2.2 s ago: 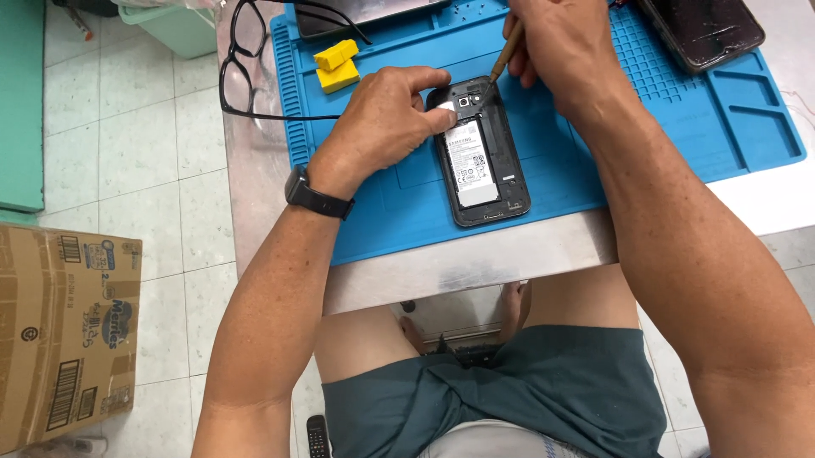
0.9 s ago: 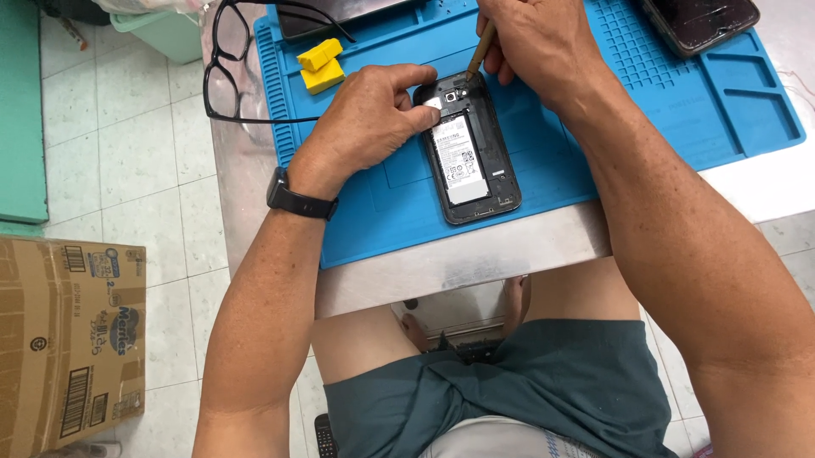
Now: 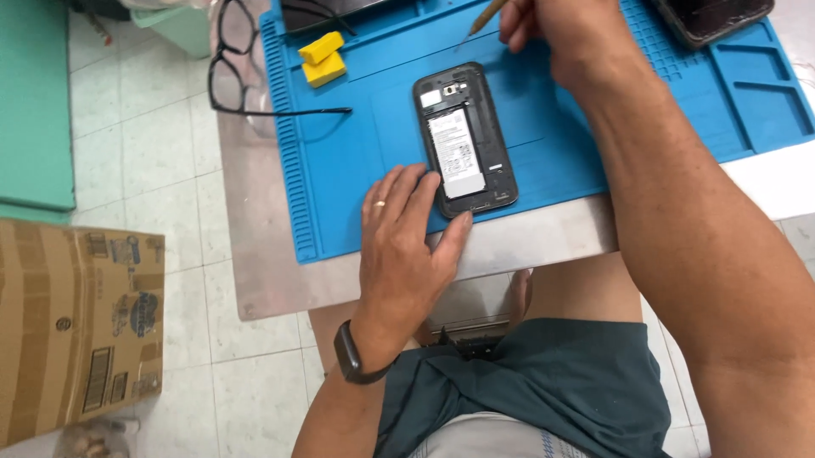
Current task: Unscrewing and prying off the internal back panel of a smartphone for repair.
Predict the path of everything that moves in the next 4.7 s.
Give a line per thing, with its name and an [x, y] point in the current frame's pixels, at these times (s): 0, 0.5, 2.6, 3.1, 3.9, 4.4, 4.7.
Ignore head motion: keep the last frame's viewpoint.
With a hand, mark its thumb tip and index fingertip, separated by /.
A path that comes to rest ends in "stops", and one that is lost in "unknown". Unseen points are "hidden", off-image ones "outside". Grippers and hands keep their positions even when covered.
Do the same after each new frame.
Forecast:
gold precision screwdriver: [489, 13] [459, 39] [616, 10] [569, 53] [580, 10] [633, 58] [619, 68]
right hand: outside/[506, 20] outside/[455, 26] [593, 22]/[594, 50] [563, 60]/[562, 43] [568, 15]/[584, 66] [677, 33]/[638, 47] [661, 52]/[616, 55]

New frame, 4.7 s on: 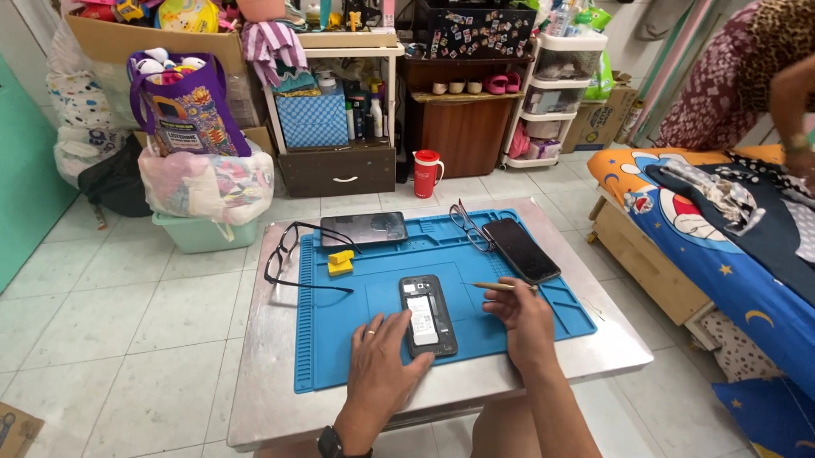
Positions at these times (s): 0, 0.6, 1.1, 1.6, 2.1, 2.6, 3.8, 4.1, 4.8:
black Samsung smartphone with exposed battery: [428, 316] [428, 316] [428, 316] [428, 316] [436, 327] [435, 320] [439, 292] [425, 282] [417, 280]
gold precision screwdriver: [500, 286] [508, 292] [486, 296] [475, 288] [468, 287] [467, 294] stops
left hand: [430, 355]/[408, 311] [434, 355]/[413, 316] [427, 350]/[411, 308] [412, 288]/[405, 266] [457, 287]/[423, 272] [449, 285]/[425, 274] [429, 242]/[455, 252] [403, 233]/[437, 242] [396, 234]/[431, 247]
right hand: [516, 281]/[498, 281] [498, 286]/[502, 299] [487, 296]/[483, 289] [476, 292]/[465, 284] [477, 301]/[468, 296] [439, 356]/[452, 311] [439, 352]/[452, 302] [447, 329]/[459, 298] [438, 307]/[436, 291]

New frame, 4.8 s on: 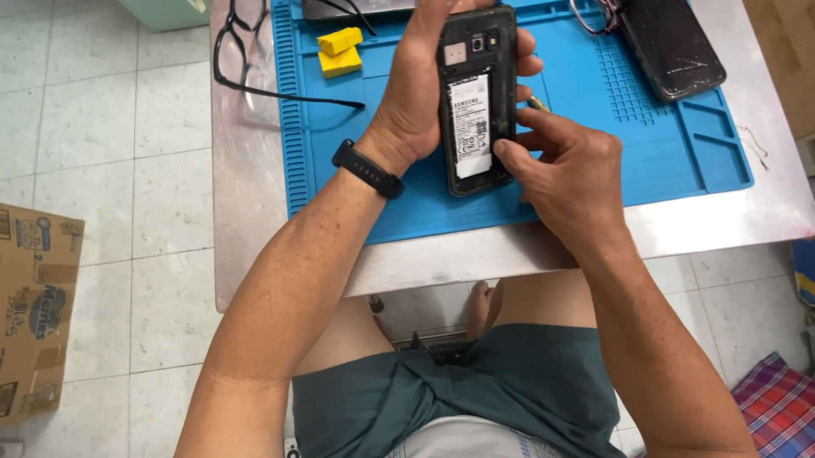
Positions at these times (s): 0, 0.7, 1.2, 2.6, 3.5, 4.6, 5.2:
black Samsung smartphone with exposed battery: [479, 102] [484, 105] [492, 105] [491, 109] [493, 95] stops
left hand: outside/[514, 24] outside/[520, 4] [485, 0]/outside [532, 44]/outside outside outside/[535, 20] outside/[539, 29]
right hand: [502, 143]/[502, 112] [526, 146]/[508, 103] [511, 99]/[524, 87] [531, 104]/[548, 17] [462, 111]/[474, 15] [471, 111]/[508, 81] [483, 117]/[475, 127]

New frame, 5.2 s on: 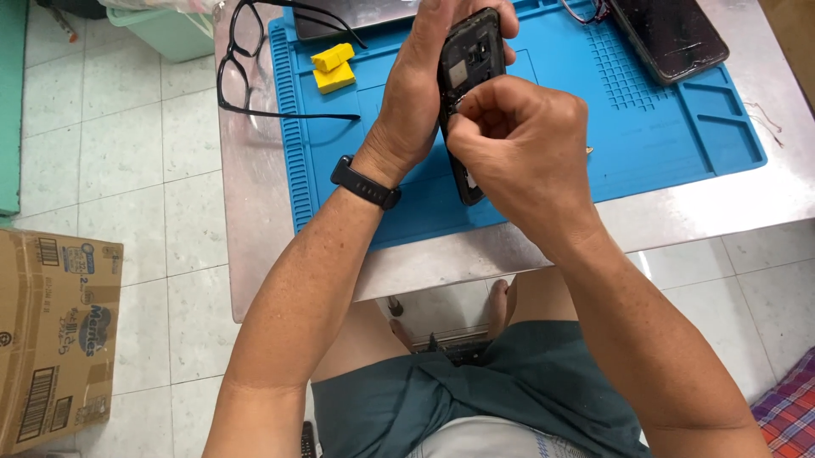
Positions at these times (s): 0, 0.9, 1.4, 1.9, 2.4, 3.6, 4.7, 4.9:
black Samsung smartphone with exposed battery: [469, 102] [472, 109] [463, 104] [479, 123] [488, 142] [488, 119] [474, 113] [475, 114]
large black L-shaped phone panel: [481, 61] [516, 59] [590, 44] [584, 78] [579, 87] stops
small black phone panel: hidden hidden hidden hidden hidden [494, 183] [478, 175] [479, 176]
left hand: outside/[507, 29] [423, 18]/outside outside [452, 5]/[489, 13] [475, 45]/[480, 72] [469, 37]/[471, 53] [439, 41]/[505, 66] [444, 42]/[505, 68]
right hand: [467, 118]/[459, 129] [551, 63]/[553, 35] [645, 16]/[640, 43] [618, 54]/[620, 50] [650, 99]/[654, 79] [512, 194]/[535, 175] [500, 187]/[500, 150] [502, 189]/[501, 152]

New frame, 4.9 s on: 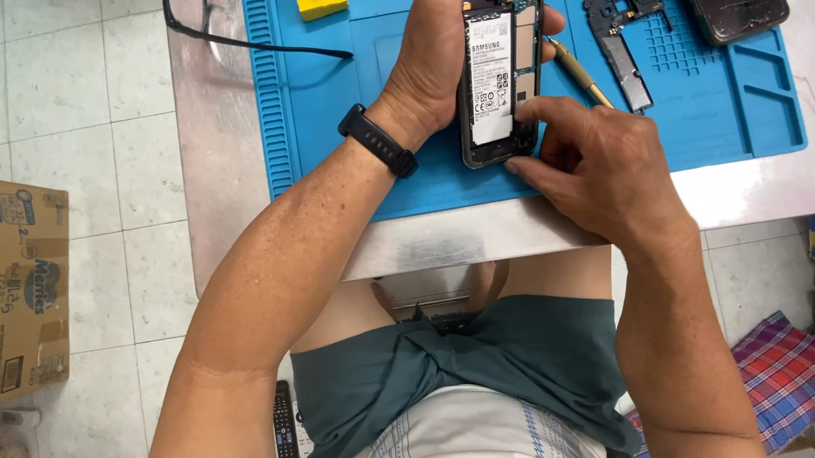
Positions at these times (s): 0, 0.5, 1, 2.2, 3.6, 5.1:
small black phone panel: [504, 148] [505, 148] [553, 154] [685, 98] stops
left hand: outside/[543, 7] outside/[550, 10] outside outside outside outside
right hand: [516, 160]/[521, 117] [517, 165]/[535, 127] [583, 145]/[583, 150] unknown

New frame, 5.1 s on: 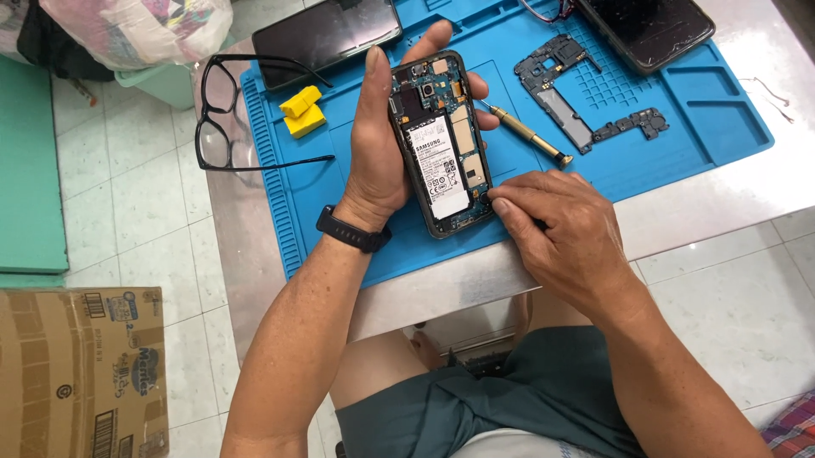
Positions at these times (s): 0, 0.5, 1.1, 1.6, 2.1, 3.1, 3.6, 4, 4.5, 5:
black Samsung smartphone with exposed battery: [441, 144] [442, 147] [437, 148] [428, 148] stops
left hand: [376, 61]/[453, 27] [379, 62]/[451, 31] [372, 58]/[440, 38] [366, 67]/[437, 73] [347, 76]/[433, 88] [356, 81]/[438, 87] [359, 83]/[436, 89] [363, 82]/[430, 90] [369, 83]/[428, 94] [372, 82]/[425, 90]
right hand: [498, 200]/[491, 193] [499, 201]/[492, 193] [499, 203]/[490, 195] [534, 181]/[517, 179] [511, 196]/[509, 168] [513, 195]/[508, 172] stops

